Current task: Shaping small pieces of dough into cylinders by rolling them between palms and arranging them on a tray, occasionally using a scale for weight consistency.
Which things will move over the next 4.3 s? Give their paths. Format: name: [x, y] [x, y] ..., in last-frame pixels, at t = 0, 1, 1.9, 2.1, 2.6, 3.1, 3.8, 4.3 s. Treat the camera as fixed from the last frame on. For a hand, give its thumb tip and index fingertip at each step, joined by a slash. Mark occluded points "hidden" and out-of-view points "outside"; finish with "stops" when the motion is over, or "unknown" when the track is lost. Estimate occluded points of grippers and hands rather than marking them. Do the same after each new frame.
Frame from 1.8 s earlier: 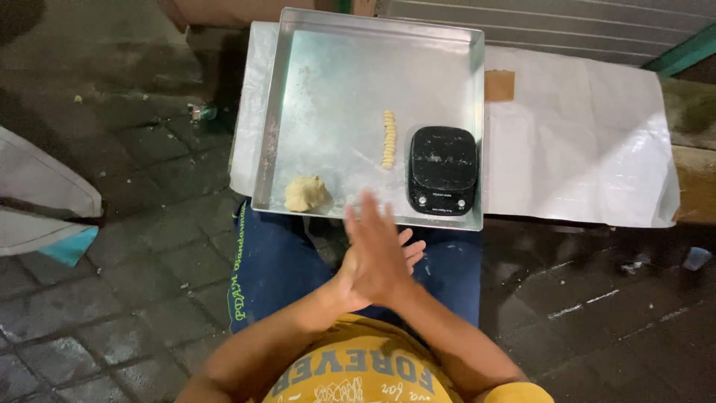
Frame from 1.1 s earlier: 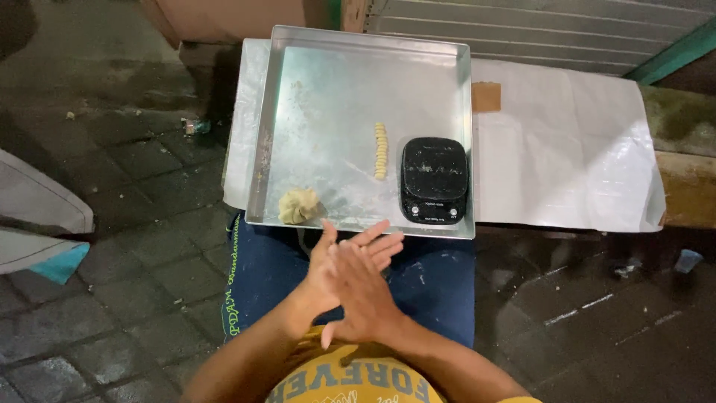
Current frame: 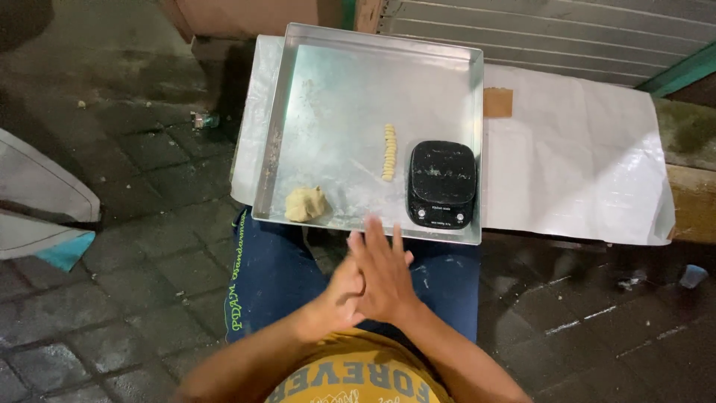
left hand: [374, 295]/[379, 235] [349, 239]/[394, 237] [332, 223]/[383, 227] [348, 237]/[399, 233] [358, 238]/[409, 242] [363, 299]/[342, 231] [330, 216]/[392, 218] [332, 218]/[390, 218]
right hand: [334, 294]/[354, 232] [345, 302]/[357, 224] [335, 317]/[351, 238] [323, 313]/[339, 228] [319, 311]/[337, 230] [324, 300]/[341, 228] [323, 351]/[320, 264] [321, 357]/[318, 267]

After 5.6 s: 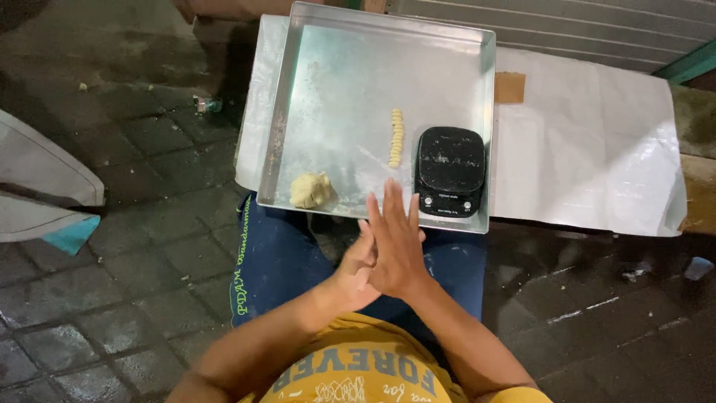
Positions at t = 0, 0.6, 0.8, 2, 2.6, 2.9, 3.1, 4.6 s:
left hand: [363, 213]/[409, 213] [377, 235]/[407, 219] [334, 200]/[393, 195] [346, 209]/[395, 211] [350, 218]/[404, 217] [339, 200]/[396, 199] [346, 206]/[399, 204] [349, 206]/[397, 204]
right hand: [352, 276]/[372, 195] [349, 290]/[356, 205] [330, 329]/[336, 243] [342, 283]/[363, 213] [350, 282]/[375, 195] [332, 325]/[336, 235] [342, 285]/[366, 206] [334, 310]/[356, 211]

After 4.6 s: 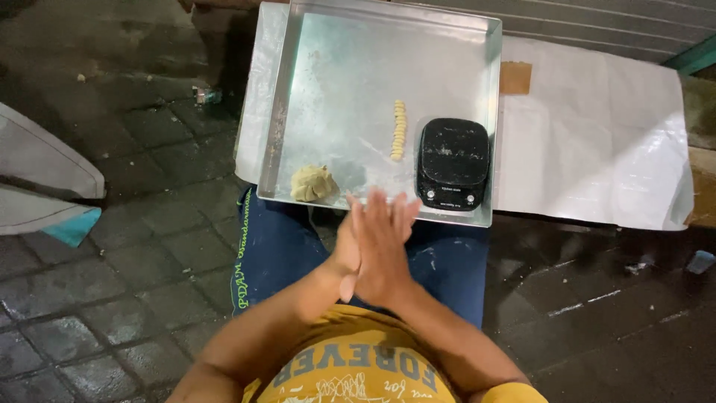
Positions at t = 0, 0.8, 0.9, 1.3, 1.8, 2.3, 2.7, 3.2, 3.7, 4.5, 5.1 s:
large lump of dough: [312, 182] [312, 182] [312, 182] [312, 175] [315, 175] [317, 177] [317, 173] [320, 170] [321, 170] [324, 175] [325, 176]
small dough cylinder: hidden [373, 222] [381, 207] [388, 183] [395, 159] [395, 168] stops
left hand: [350, 198]/[399, 196] [353, 184]/[384, 185] [356, 179]/[348, 160] [334, 176]/[321, 171] [337, 184]/[325, 168] [329, 182]/[322, 173] [329, 179]/[320, 170] [329, 177]/[321, 172] [331, 178]/[320, 173] stops
right hand: [335, 303]/[358, 203] [371, 225]/[372, 220] [380, 213]/[383, 210] [396, 170]/[398, 168] [396, 164]/[401, 164] [357, 220]/[369, 215] [360, 223]/[366, 219] [366, 225]/[368, 221] [412, 230]/[409, 230] [443, 245]/[444, 241] [453, 269]/[473, 261]

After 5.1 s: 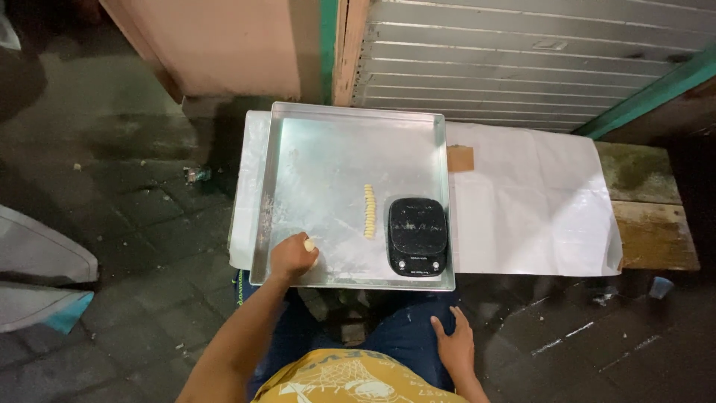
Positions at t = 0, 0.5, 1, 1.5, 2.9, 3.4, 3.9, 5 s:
right hand: [434, 321]/[452, 311] [429, 334]/[456, 317] [414, 342]/[454, 319] [417, 346]/[454, 323] [417, 346]/[454, 323] [416, 346]/[453, 322] [417, 346]/[454, 322] [412, 311]/[455, 291]

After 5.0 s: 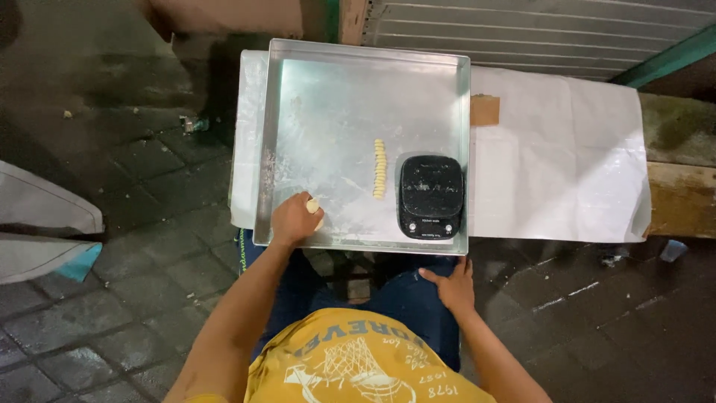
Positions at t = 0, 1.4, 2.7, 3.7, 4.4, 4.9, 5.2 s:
large lump of dough: [311, 210] [298, 206] [337, 236] [282, 203] stops
small dough piece: hidden hidden [359, 242] [395, 243] [386, 234] [379, 228] [424, 193]
left hand: [320, 210]/[309, 207] [298, 192]/[292, 192] [344, 246]/[342, 224] [323, 228]/[319, 199] [373, 248]/[380, 240] [377, 249]/[377, 226] [361, 260]/[364, 238]
right hand: [419, 270]/[464, 251] [357, 257]/[360, 237] [358, 241]/[357, 237] [387, 243]/[380, 239] [379, 238]/[365, 250] [385, 231]/[382, 229] [426, 198]/[428, 185]

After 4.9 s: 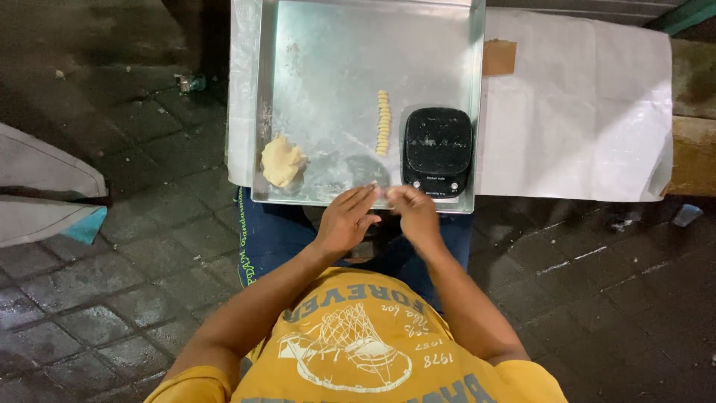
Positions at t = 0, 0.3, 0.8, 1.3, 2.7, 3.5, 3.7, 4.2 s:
small dough piece: [384, 193] [432, 156] [429, 160] [395, 186] [366, 223] [372, 215] [375, 214] hidden
left hand: [381, 214]/[381, 190] [365, 226]/[367, 203] [356, 223]/[360, 205] [359, 215]/[364, 203] [293, 151]/[290, 155] [363, 212]/[366, 210] [367, 213]/[373, 214] [372, 218]/[369, 209]
right hand: [390, 196]/[387, 194] [434, 161]/[437, 147] [436, 159]/[436, 151] [392, 185]/[393, 187] [364, 228]/[366, 223] [375, 217]/[374, 212] [379, 213]/[375, 209] [373, 213]/[370, 209]

